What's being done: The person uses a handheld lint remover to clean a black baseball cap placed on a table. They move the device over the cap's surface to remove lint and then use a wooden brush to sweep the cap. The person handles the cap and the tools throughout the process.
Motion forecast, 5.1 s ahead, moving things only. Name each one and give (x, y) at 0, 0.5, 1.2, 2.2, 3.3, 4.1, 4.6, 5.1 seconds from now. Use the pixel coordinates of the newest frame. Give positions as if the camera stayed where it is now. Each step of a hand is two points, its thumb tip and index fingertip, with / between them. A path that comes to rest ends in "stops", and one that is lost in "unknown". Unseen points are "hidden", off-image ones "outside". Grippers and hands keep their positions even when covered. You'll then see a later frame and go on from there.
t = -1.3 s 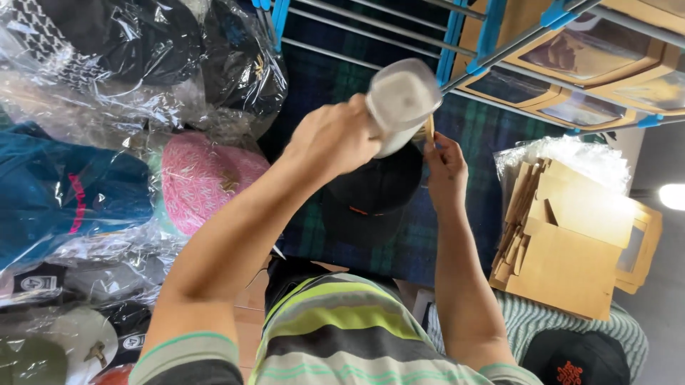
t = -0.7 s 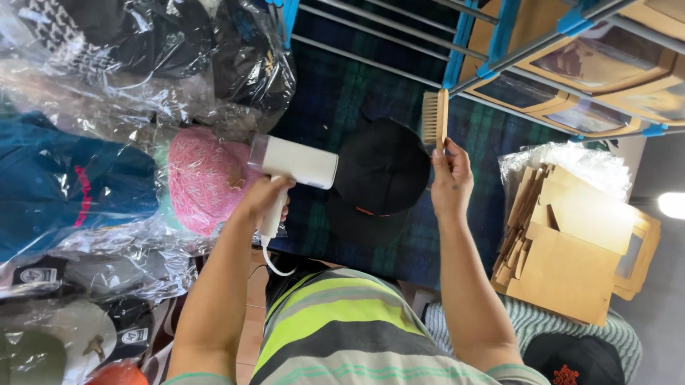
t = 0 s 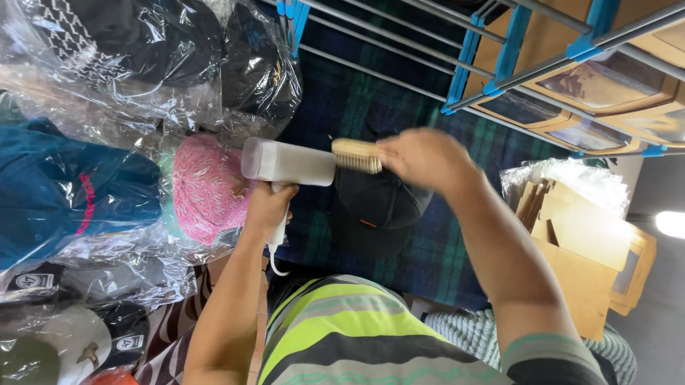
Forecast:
white handheld lint remover: (289, 164) (366, 142) (305, 112) (373, 221) (306, 213) (265, 223) (369, 251) (439, 270)
wooden brush: (359, 154) (437, 137) (388, 191) (429, 146) (432, 146) (370, 222) (446, 176) (436, 150)
left hand: (297, 188)/(289, 191) (351, 162)/(332, 156) (303, 144)/(284, 118) (360, 230)/(342, 244) (321, 225)/(321, 231) (291, 239)/(294, 247) (347, 265)/(339, 259) (398, 263)/(399, 254)
right hand: (383, 157)/(380, 156) (445, 164)/(446, 158) (399, 225)/(404, 209) (428, 177)/(440, 163) (429, 182)/(444, 168) (389, 251)/(391, 234) (448, 210)/(460, 193) (439, 184)/(439, 168)

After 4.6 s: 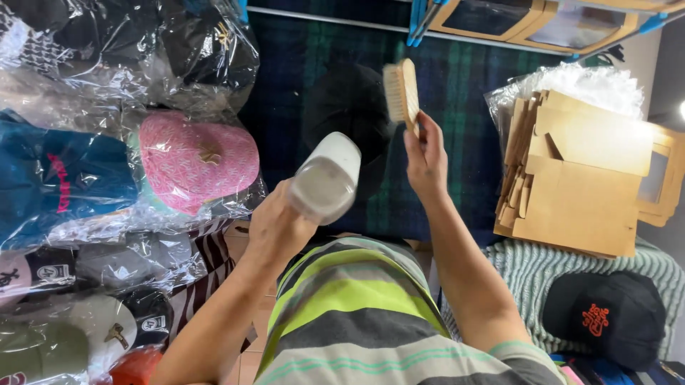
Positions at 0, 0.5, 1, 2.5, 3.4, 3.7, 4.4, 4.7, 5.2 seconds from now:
white handheld lint remover: (325, 179) (397, 182) (402, 195) (262, 96) stops
wooden brush: (402, 94) (392, 74) (391, 74) (425, 165) (340, 202) (407, 184) (359, 159) (446, 125) (427, 146)
left hand: (315, 202)/(303, 196) (362, 189)/(361, 180) (372, 200)/(373, 190) (276, 107)/(262, 118) (314, 163)/(315, 163) (314, 162)/(317, 163) (312, 168)/(314, 165) (311, 168)/(311, 164) (301, 157)/(298, 153)
right hand: (411, 130)/(422, 111) (401, 108)/(401, 94) (400, 109)/(402, 95) (426, 194)/(427, 191) (360, 223)/(364, 210) (414, 209)/(421, 205) (378, 185)/(386, 175) (441, 141)/(443, 148) (424, 153)/(438, 152)

